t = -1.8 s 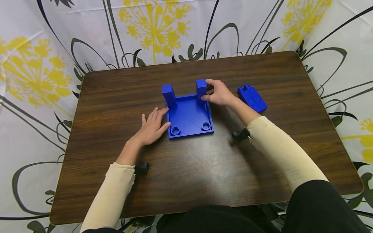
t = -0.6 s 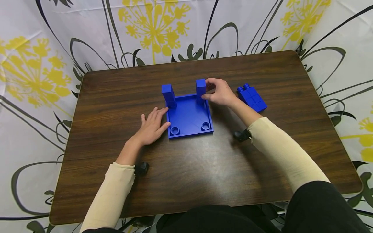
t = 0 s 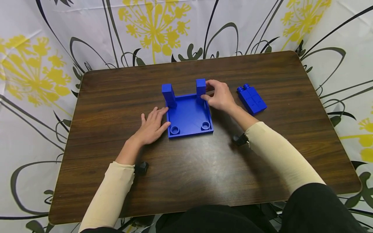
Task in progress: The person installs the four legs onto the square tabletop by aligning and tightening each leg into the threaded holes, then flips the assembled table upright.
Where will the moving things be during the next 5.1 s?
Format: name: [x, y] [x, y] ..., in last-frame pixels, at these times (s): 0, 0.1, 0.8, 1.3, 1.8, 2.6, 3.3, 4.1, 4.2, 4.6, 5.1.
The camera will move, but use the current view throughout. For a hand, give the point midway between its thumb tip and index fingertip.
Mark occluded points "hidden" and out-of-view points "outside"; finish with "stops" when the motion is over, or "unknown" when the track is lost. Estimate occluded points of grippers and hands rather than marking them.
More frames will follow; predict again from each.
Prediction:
blue square table leg: [249, 100] [249, 100] [249, 100] [249, 100] [249, 100] [243, 108] [247, 106] [198, 106] [190, 110] [174, 119] [169, 124]
right hand: [195, 92] [195, 92] [194, 92] [213, 97] [238, 106] [238, 112] [240, 104] [192, 102] [184, 105] [165, 116] [160, 122]

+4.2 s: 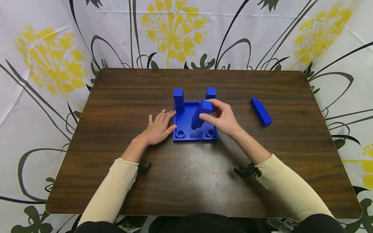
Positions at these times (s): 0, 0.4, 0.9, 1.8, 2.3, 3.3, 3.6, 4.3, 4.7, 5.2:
blue square table leg: [202, 115] [185, 122] [180, 126] stops
right hand: [195, 110] [176, 118] [170, 123] [169, 124] [169, 127] stops

